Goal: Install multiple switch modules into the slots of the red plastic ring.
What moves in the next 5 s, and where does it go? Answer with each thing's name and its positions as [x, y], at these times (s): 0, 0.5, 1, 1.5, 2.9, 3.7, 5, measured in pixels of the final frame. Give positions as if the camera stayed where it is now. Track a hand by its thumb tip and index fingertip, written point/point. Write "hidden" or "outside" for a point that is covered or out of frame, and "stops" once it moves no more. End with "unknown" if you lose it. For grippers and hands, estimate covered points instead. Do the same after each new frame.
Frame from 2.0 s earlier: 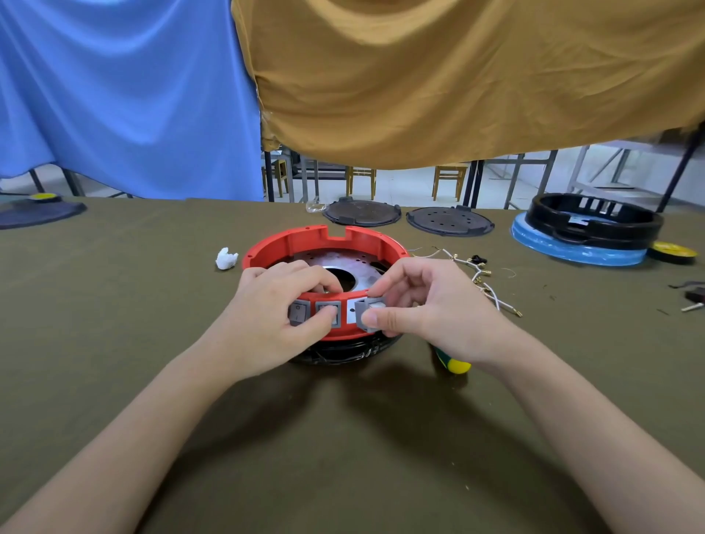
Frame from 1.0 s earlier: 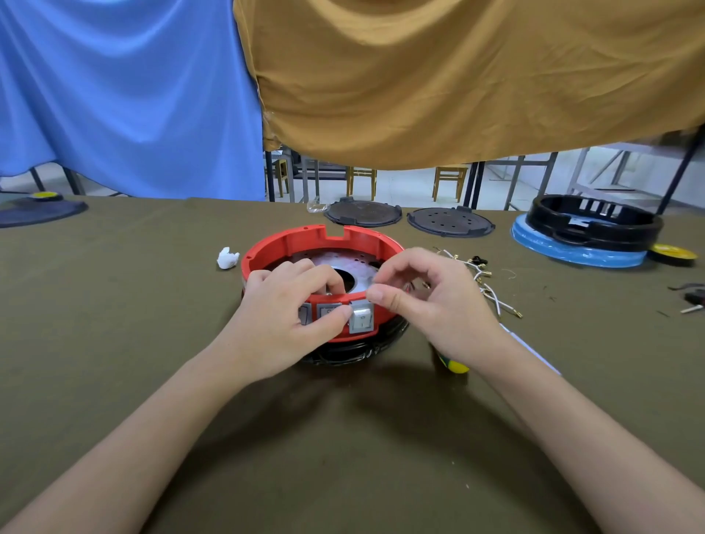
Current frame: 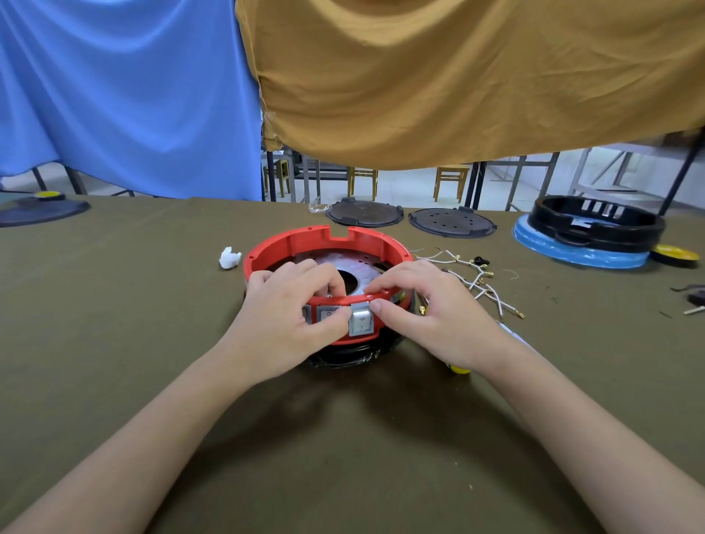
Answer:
gray rocker switch: [360, 319] [360, 320] [360, 320] [361, 319] [359, 316] [356, 317] [300, 316]
left hand: [346, 308]/[337, 304] [346, 309]/[334, 306] [349, 309]/[344, 300] [345, 307]/[340, 303] [345, 326]/[346, 299] [333, 328]/[346, 297] [329, 322]/[331, 308]
right hand: [373, 301]/[363, 293] [372, 299]/[362, 294] [372, 301]/[363, 291] [369, 297]/[361, 293] [369, 324]/[366, 298] [363, 304]/[366, 298] [352, 311]/[363, 293]

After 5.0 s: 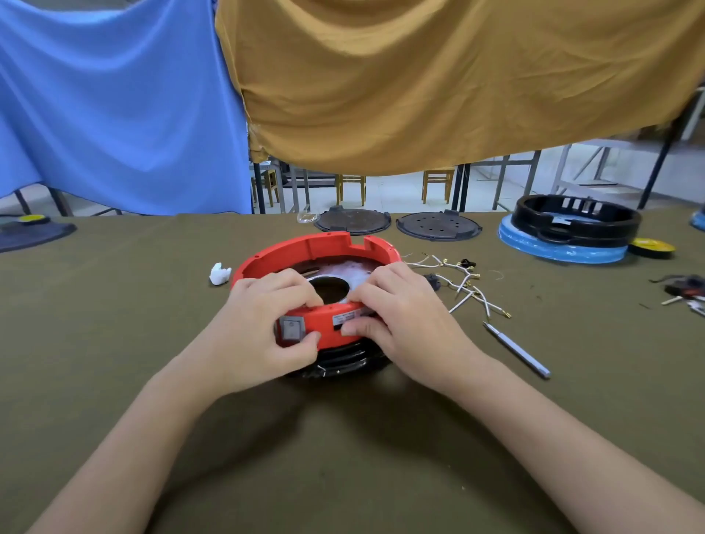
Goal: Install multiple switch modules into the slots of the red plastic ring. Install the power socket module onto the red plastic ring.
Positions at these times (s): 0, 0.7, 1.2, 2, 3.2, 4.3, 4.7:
red plastic ring on black base: [318, 297] [313, 303] [319, 304] [330, 316] [354, 366] [360, 370] [361, 372]
gray rocker switch: [292, 328] [293, 335] [435, 415] stops
black power socket module: [432, 282] [432, 282] [422, 280] [405, 235] [369, 238] [343, 253] [337, 258]
left hand: [319, 334]/[320, 320] [340, 332]/[331, 324] [239, 272]/[233, 250] [248, 290]/[251, 252] [278, 316]/[299, 293] [312, 286]/[331, 280] [315, 284]/[329, 276]
right hand: [342, 322]/[352, 303] [467, 274]/[447, 267] [421, 282]/[418, 268] [410, 239]/[401, 229] [374, 235]/[364, 244] [349, 233]/[340, 261] [340, 245]/[332, 263]

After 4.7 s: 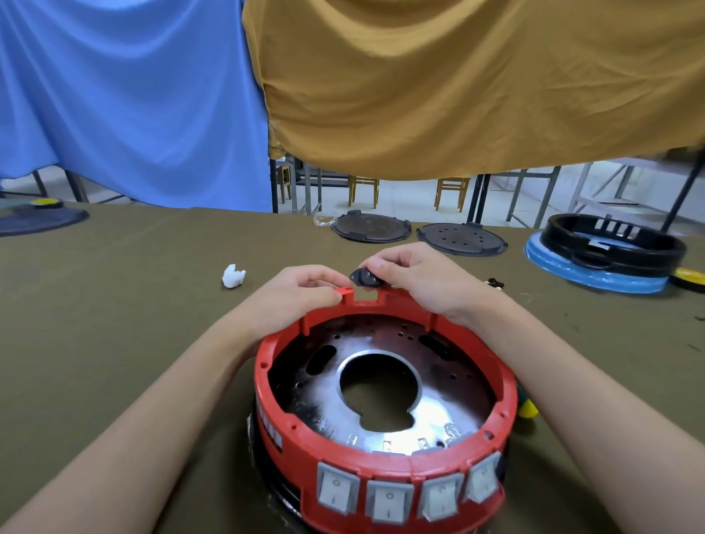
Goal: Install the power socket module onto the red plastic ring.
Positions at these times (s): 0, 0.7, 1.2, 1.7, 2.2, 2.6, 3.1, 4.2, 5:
black power socket module: [368, 276] [363, 285] [361, 286] [362, 286] [366, 286] [365, 284] [365, 289] [366, 293] [367, 297]
left hand: [336, 299]/[352, 291] [335, 298]/[349, 286] [336, 295]/[350, 287] [336, 294]/[353, 281] [341, 294]/[364, 275] [335, 294]/[358, 276] [338, 293]/[359, 278] [340, 290]/[362, 287] [349, 300]/[380, 285]
right hand: [368, 259]/[357, 277] [362, 274]/[356, 281] [361, 277]/[357, 283] [361, 277]/[356, 282] [377, 276]/[365, 279] [372, 271]/[369, 277] [375, 277]/[370, 281] [362, 276]/[364, 287] [383, 262]/[372, 276]

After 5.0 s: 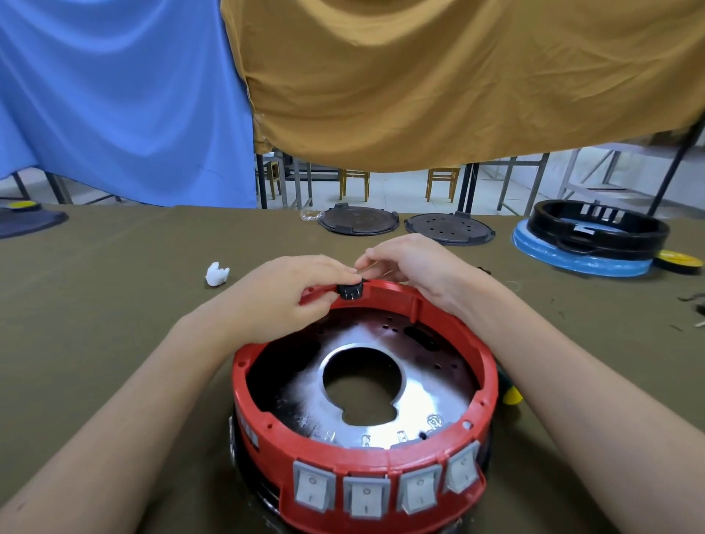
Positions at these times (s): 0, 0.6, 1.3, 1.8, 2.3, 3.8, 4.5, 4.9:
red plastic ring on black base: [363, 396] [362, 394] [359, 397] [360, 395] [364, 397] [361, 389] [362, 388] [339, 369]
black power socket module: [350, 290] [354, 291] [350, 293] [351, 291] [347, 293] [347, 291] [349, 288] [341, 276]
left hand: [331, 293]/[363, 278] [343, 289]/[362, 289] [353, 287]/[347, 285] [358, 289]/[353, 293] [329, 306]/[340, 288] [298, 298]/[313, 274] [300, 310]/[320, 292] [289, 296]/[296, 276]
right hand: [366, 254]/[355, 268] [362, 274]/[349, 280] [364, 272]/[357, 285] [353, 272]/[350, 277] [338, 282]/[345, 288] [359, 297]/[357, 284] [351, 291]/[356, 253] [492, 268]/[478, 266]

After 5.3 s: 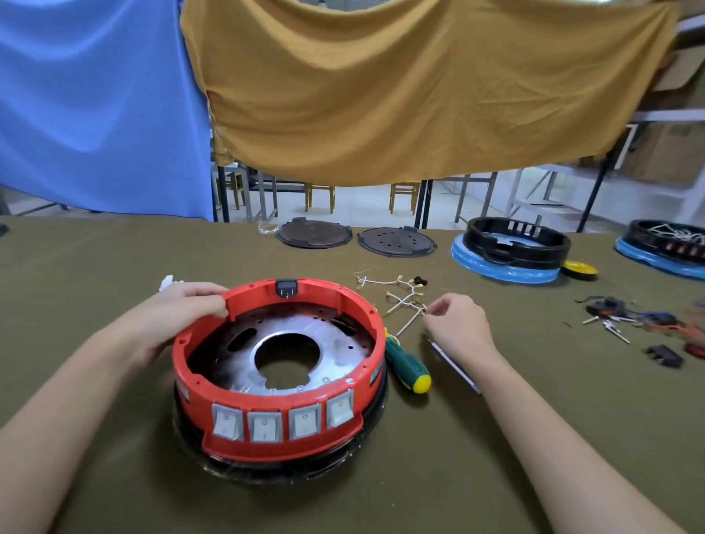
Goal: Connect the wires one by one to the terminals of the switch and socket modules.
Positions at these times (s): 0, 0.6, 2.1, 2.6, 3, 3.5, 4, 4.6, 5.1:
red plastic ring on black base: [281, 370] [288, 365] [281, 359] [258, 375] [265, 373] [267, 372] [269, 372] [281, 369] [285, 368]
white chained wire with brass terminals: [388, 282] [388, 282] [436, 286] [432, 281] [432, 281] [432, 281] [436, 276] [438, 272] [420, 288]
bunch of white wires with brass terminals: [410, 308] [402, 306] [418, 313] [423, 319] [415, 337] [401, 342] [410, 330] [395, 311] [395, 311]
left hand: [225, 317]/[245, 308] [226, 311]/[249, 278] [223, 307]/[234, 274] [206, 314]/[225, 278] [211, 312]/[227, 278] [210, 313]/[229, 280] [212, 313]/[230, 279] [223, 308]/[233, 276] [226, 307]/[235, 278]
right hand: [434, 317]/[425, 314] [418, 315]/[413, 311] [454, 294]/[453, 286] [429, 313]/[417, 311] [381, 335]/[388, 329] [376, 334]/[390, 340] [399, 305]/[402, 308] [464, 273]/[466, 248] [446, 272]/[444, 285]

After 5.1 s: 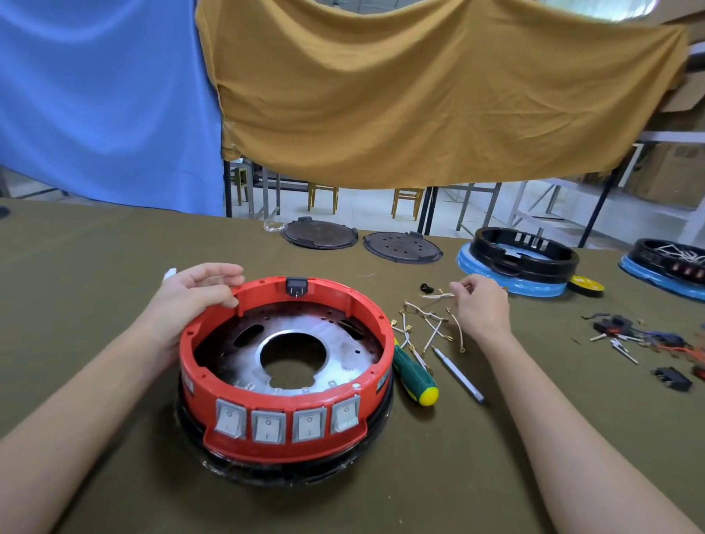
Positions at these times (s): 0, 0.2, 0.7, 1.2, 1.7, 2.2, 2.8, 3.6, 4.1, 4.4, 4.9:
red plastic ring on black base: [287, 370] [289, 370] [288, 373] [289, 371] [289, 371] [289, 371] [289, 371] [297, 370] [304, 366] [289, 357] [301, 379]
white chained wire with brass terminals: [438, 297] [432, 280] [366, 222] [247, 217] [214, 197] [203, 208] [216, 217] [271, 220] [313, 225] [337, 222] [327, 231]
left hand: [232, 305]/[243, 275] [232, 306]/[243, 275] [239, 280]/[246, 271] [276, 273]/[287, 257] [252, 250]/[258, 252] [269, 262]/[274, 263] [257, 253]/[274, 252] [213, 311]/[225, 307] [246, 288]/[229, 277] [217, 289]/[227, 276] [227, 336]/[236, 316]
right hand: [455, 281]/[452, 294] [453, 264]/[445, 274] [411, 242]/[405, 241] [358, 244]/[350, 234] [332, 256]/[337, 231] [304, 280]/[301, 268] [305, 279]/[297, 283] [332, 268]/[337, 287] [349, 271]/[353, 293] [360, 260]/[361, 283] [348, 272]/[351, 293]

